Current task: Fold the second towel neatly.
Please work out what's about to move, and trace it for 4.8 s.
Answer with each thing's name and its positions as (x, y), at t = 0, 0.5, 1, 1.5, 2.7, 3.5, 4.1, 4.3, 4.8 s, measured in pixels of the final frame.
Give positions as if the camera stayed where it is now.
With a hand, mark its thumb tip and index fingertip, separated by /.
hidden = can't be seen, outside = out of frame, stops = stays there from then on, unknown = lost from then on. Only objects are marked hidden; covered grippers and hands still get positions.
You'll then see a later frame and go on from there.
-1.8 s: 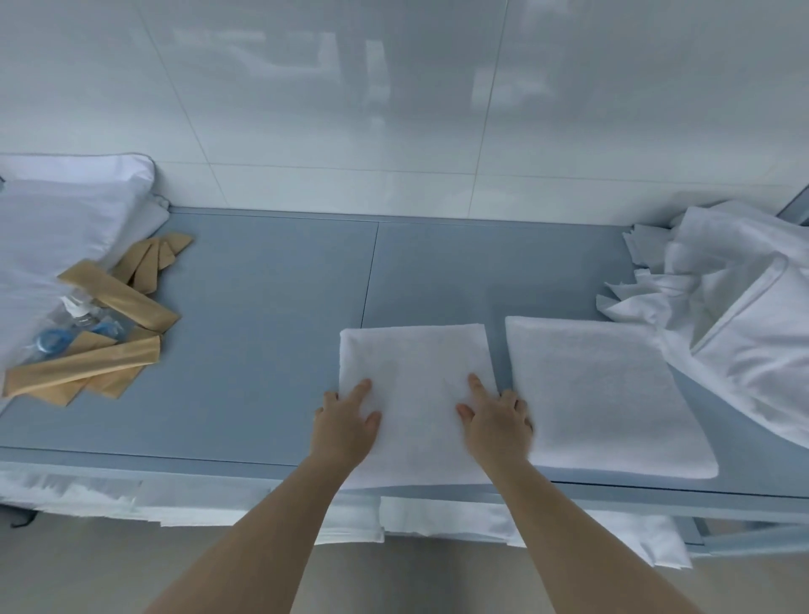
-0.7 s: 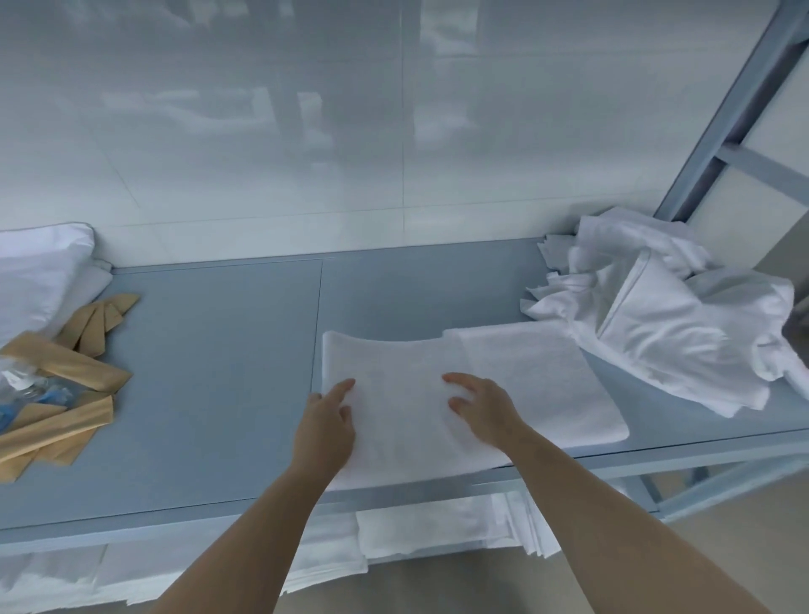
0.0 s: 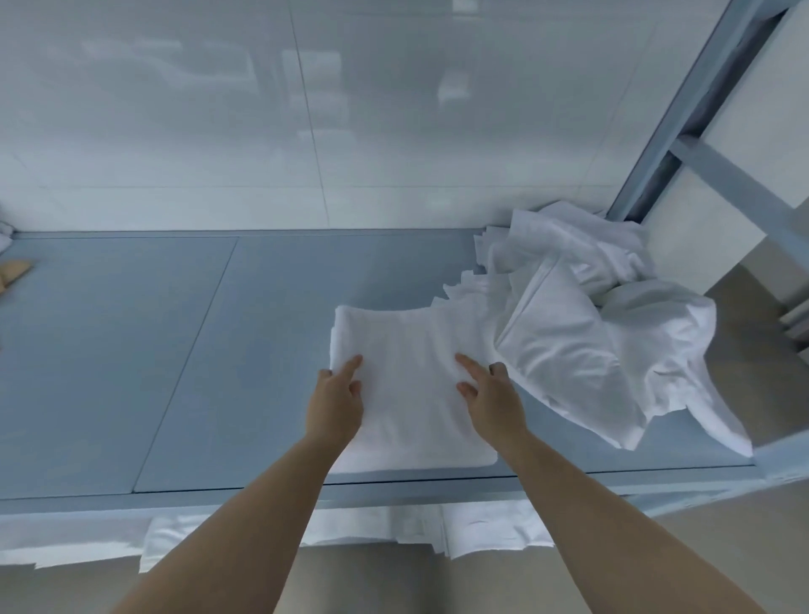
folded white towel: (411, 386) (374, 387) (377, 388) (367, 389) (364, 386) (368, 395) (371, 398) (370, 397) (376, 408)
left hand: (351, 378)/(356, 353) (313, 381)/(317, 356) (315, 389)/(317, 362) (299, 395)/(310, 372) (354, 462)/(338, 387) (330, 374)/(308, 341) (341, 330)/(343, 323) (344, 326)/(342, 328) (332, 323)/(328, 326)
right hand: (462, 379)/(458, 352) (427, 377)/(427, 354) (434, 371)/(430, 350) (425, 384)/(420, 364) (386, 461)/(409, 389) (390, 364)/(401, 331) (358, 325)/(357, 323) (355, 325)/(361, 331) (397, 321)/(401, 320)

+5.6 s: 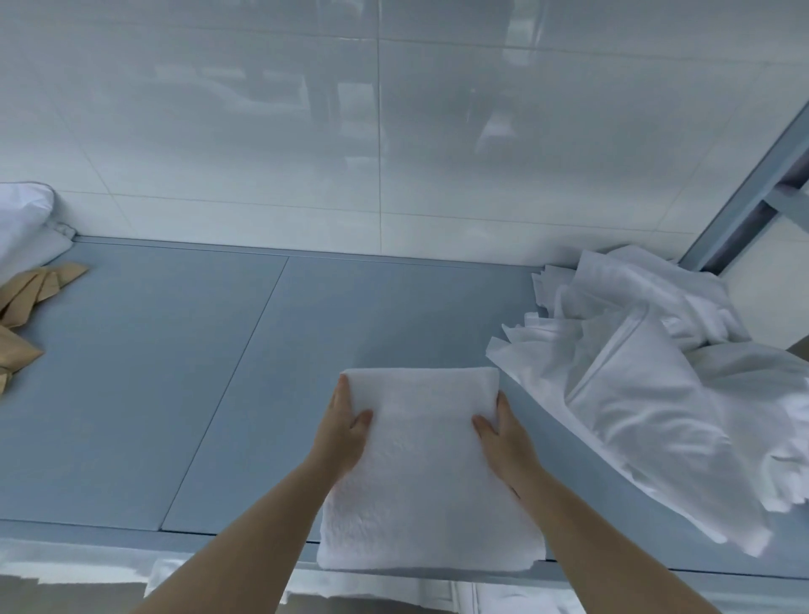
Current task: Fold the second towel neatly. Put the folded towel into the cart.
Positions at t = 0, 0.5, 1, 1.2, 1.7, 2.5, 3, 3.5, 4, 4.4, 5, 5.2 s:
folded white towel: (426, 462) (419, 446) (420, 442) (419, 443) (412, 499) (418, 587) outside outside outside outside hidden hidden
left hand: (365, 410)/(339, 372) (370, 440)/(338, 402) (367, 449)/(349, 435) (375, 440)/(344, 415) (362, 499)/(338, 465) (347, 592)/(317, 543) outside/(308, 585) outside/(281, 585) outside/(338, 566) outside unknown
right hand: (476, 414)/(496, 389) (469, 447)/(502, 415) (473, 463)/(498, 442) (466, 445)/(491, 427) (463, 510)/(492, 484) (489, 602)/(509, 551) outside/(508, 600) outside/(482, 611) outside outside unknown

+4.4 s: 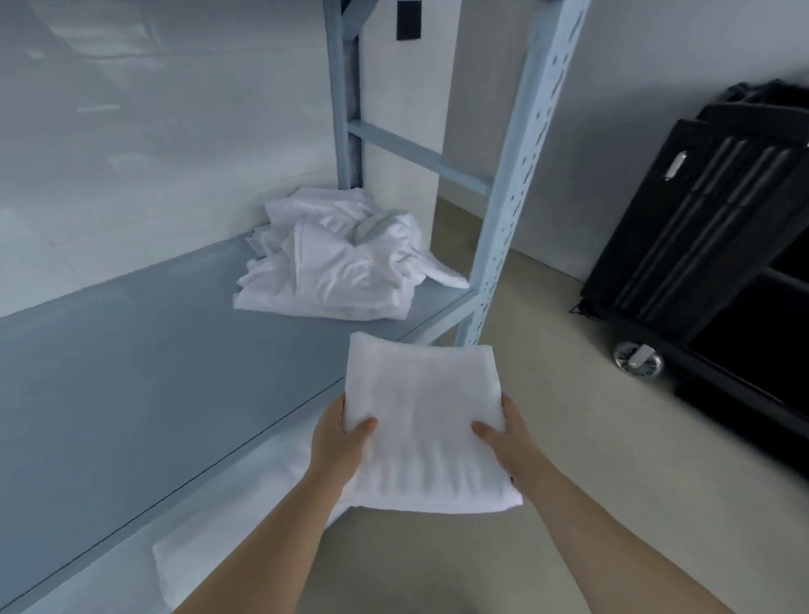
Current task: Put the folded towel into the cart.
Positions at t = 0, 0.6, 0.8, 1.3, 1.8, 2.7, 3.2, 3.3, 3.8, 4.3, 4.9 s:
folded white towel: (423, 424) (717, 409) (778, 409) outside outside outside outside outside outside outside outside
left hand: (371, 418)/(363, 394) (667, 378)/(652, 336) (723, 375)/(714, 335) (779, 328)/(769, 301) outside outside outside outside outside outside outside
right hand: (469, 419)/(490, 388) (784, 430)/outside outside outside outside outside outside outside outside outside outside

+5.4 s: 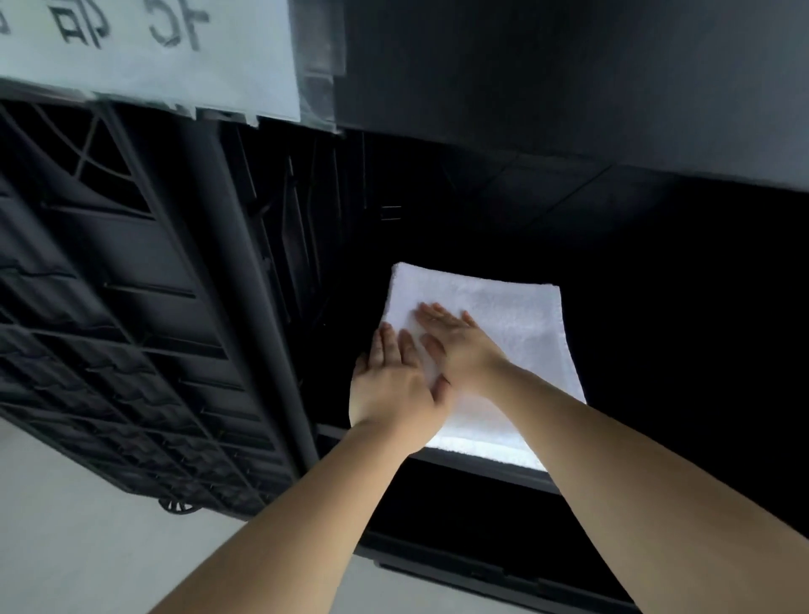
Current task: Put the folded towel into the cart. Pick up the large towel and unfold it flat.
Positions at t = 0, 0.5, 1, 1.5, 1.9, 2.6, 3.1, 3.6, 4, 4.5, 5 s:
folded white towel: (478, 361) (474, 366) (471, 362) (454, 337) (453, 336) (453, 336) (453, 336) (453, 336) hidden hidden hidden
left hand: (442, 371)/(400, 322) (447, 372)/(404, 325) (466, 412)/(451, 365) (436, 379)/(425, 328) (428, 416)/(395, 355) (348, 556)/(277, 460) unknown
right hand: (421, 338)/(416, 302) (492, 359)/(506, 321) (502, 397)/(514, 355) (478, 378)/(496, 339) (496, 432)/(524, 381) (489, 550)/(516, 439) outside unknown

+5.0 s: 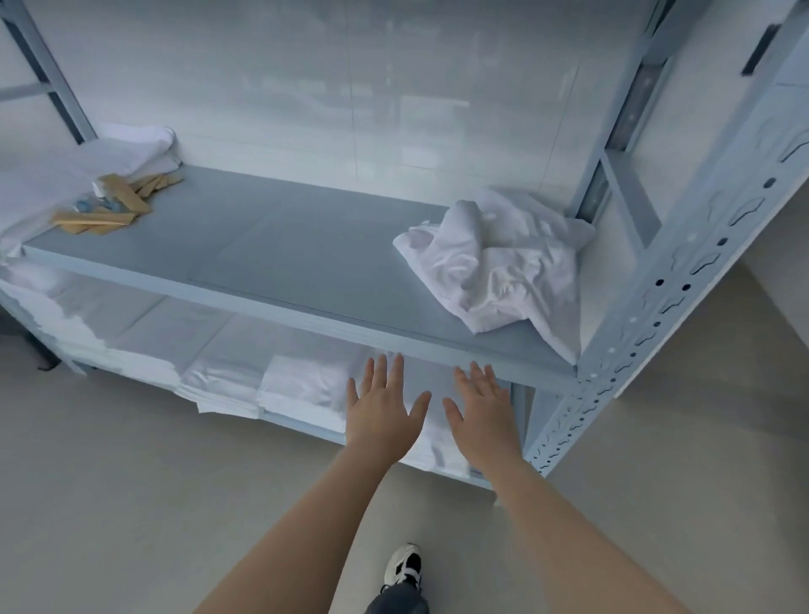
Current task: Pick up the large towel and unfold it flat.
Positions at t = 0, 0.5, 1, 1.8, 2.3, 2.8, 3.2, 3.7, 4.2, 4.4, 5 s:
large white towel: (493, 272) (493, 272) (485, 271) (384, 244) (279, 226) (259, 217) (256, 219) (243, 208) (242, 206) (242, 204) (273, 247)
left hand: (424, 386)/(393, 348) (470, 311)/(471, 251) (464, 302)/(478, 276) (293, 214)/(305, 221) (174, 214)/(182, 219) (236, 221)/(232, 209) (250, 219)/(244, 212) (248, 193)/(242, 195) (259, 206)/(268, 195) (260, 202)/(266, 208) (285, 284)/(295, 290)
right hand: (449, 392)/(460, 360) (495, 290)/(528, 256) (514, 298)/(530, 275) (396, 247)/(404, 245) (277, 222)/(282, 219) (258, 216)/(268, 216) (284, 216)/(286, 187) (259, 196)/(286, 190) (314, 198)/(311, 187) (314, 191)/(311, 181) (341, 315)/(342, 302)

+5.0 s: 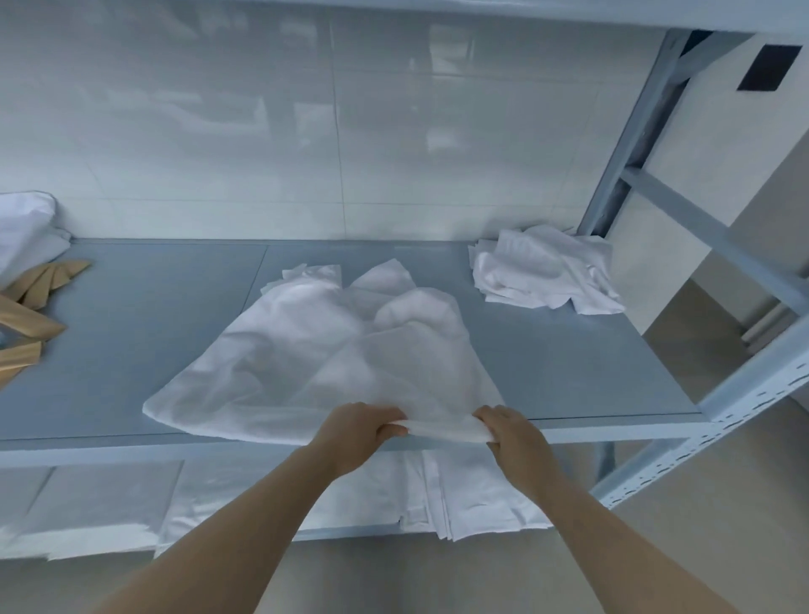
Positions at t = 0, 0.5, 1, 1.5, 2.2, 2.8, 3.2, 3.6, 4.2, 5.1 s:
large white towel: (341, 361) (359, 376) (345, 369) (346, 381) (325, 380) (341, 370) (336, 377) (317, 378) (304, 361) (295, 332)
left hand: (403, 418)/(404, 417) (360, 319)/(364, 304) (357, 331)/(354, 325) (310, 336)/(299, 334) (271, 350)/(257, 351) (346, 330)/(342, 315) (337, 347)/(327, 320) (304, 344)/(283, 321) (284, 323)/(263, 303) (274, 281)/(256, 270)
right hand: (485, 437)/(474, 418) (400, 321)/(402, 291) (383, 317)/(379, 318) (409, 310)/(405, 311) (441, 326)/(444, 326) (375, 332)/(392, 308) (364, 357)/(387, 333) (338, 355)/(361, 326) (320, 336)/(343, 308) (310, 292)/(320, 270)

